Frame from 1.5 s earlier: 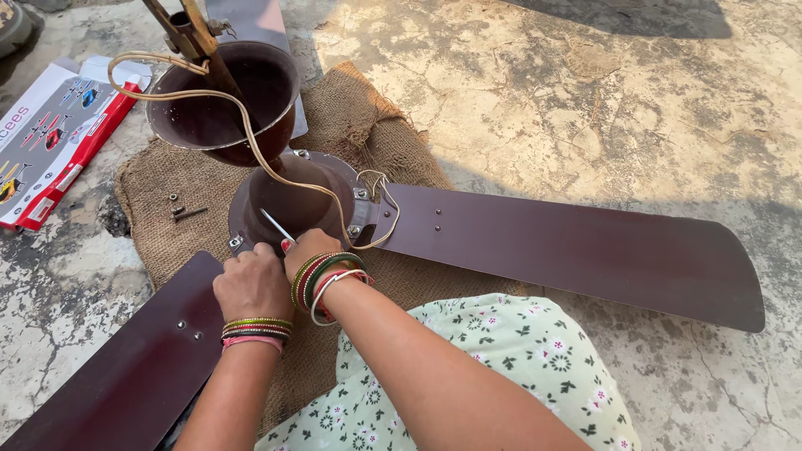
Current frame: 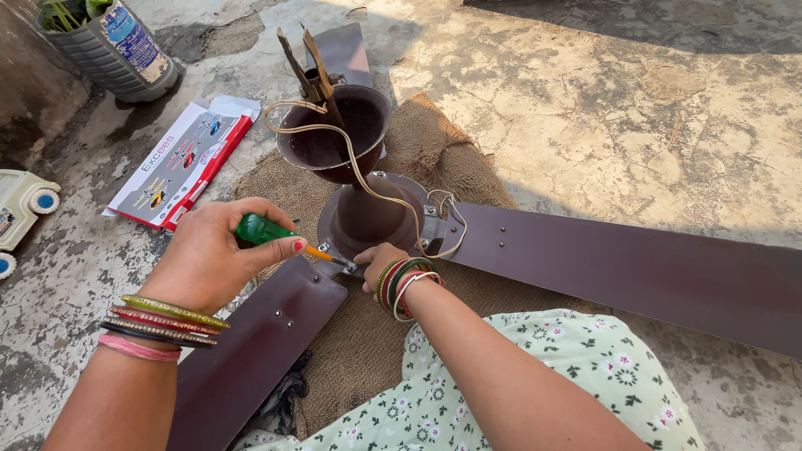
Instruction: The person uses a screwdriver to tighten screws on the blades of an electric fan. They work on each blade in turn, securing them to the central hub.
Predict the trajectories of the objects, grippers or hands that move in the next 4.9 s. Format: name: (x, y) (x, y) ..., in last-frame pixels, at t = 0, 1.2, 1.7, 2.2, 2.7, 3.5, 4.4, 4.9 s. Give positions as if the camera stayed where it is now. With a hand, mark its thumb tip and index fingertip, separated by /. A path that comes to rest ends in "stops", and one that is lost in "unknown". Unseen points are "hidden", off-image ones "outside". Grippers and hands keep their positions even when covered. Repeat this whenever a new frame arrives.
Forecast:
green-handled screwdriver: (283, 239) (301, 216) (324, 224) (322, 231) (320, 239) hidden (285, 235) (301, 233)
left hand: (304, 247)/(286, 237) (329, 206)/(305, 192) (311, 134)/(285, 197) (270, 132)/(301, 195) (273, 129)/(299, 197) (240, 152)/(293, 198) (280, 152)/(280, 221) (261, 144)/(283, 204)
right hand: (370, 288)/(357, 261) (306, 232)/(320, 173) (299, 231)/(314, 218) (323, 223)/(322, 192) (325, 234)/(320, 206) (308, 237)/(305, 206) (302, 252)/(308, 213) (309, 238)/(308, 208)

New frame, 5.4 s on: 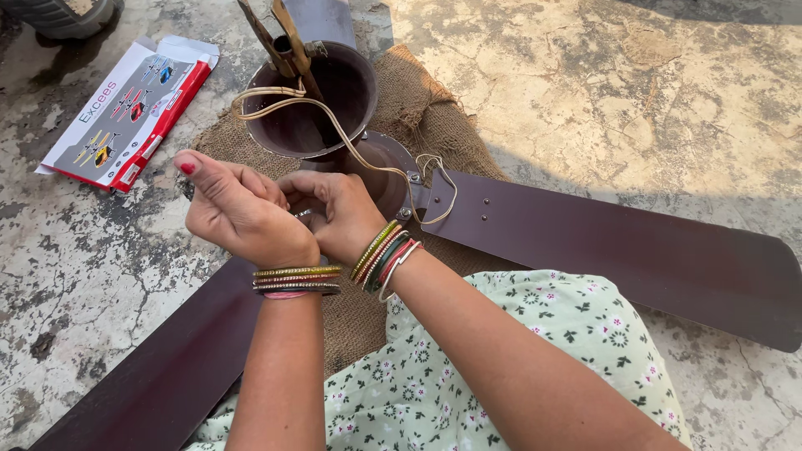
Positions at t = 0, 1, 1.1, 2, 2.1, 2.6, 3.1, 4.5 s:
green-handled screwdriver: (298, 217) (282, 199) (279, 198) (296, 180) (294, 179) (302, 186) (297, 193) (284, 195)
left hand: (189, 161)/(255, 201) (300, 188)/(265, 162) (301, 191)/(265, 167) (314, 170)/(280, 144) (320, 165)/(282, 142) (311, 174)/(288, 144) (316, 194)/(311, 147) (273, 198)/(276, 156)
right hand: (299, 224)/(271, 200) (291, 233)/(279, 205) (291, 230)/(280, 201) (299, 204)/(303, 189) (302, 195)/(297, 187) (310, 207)/(285, 178) (300, 210)/(284, 192) (300, 219)/(265, 199)

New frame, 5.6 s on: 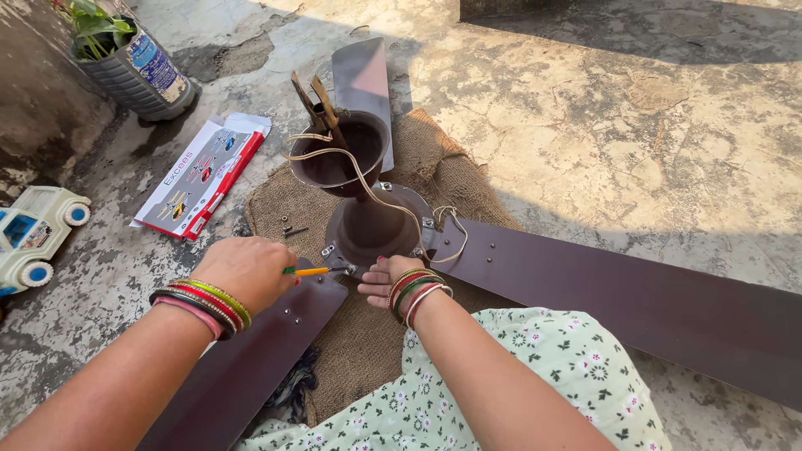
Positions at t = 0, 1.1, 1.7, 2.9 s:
green-handled screwdriver: (292, 272) (321, 246) (325, 245) (308, 242)
left hand: (296, 281)/(290, 267) (289, 245)/(291, 247) (299, 249)/(301, 247) (293, 255)/(303, 245)
right hand: (382, 259)/(375, 267) (348, 270)/(364, 283) (348, 270)/(363, 281) (350, 268)/(359, 275)

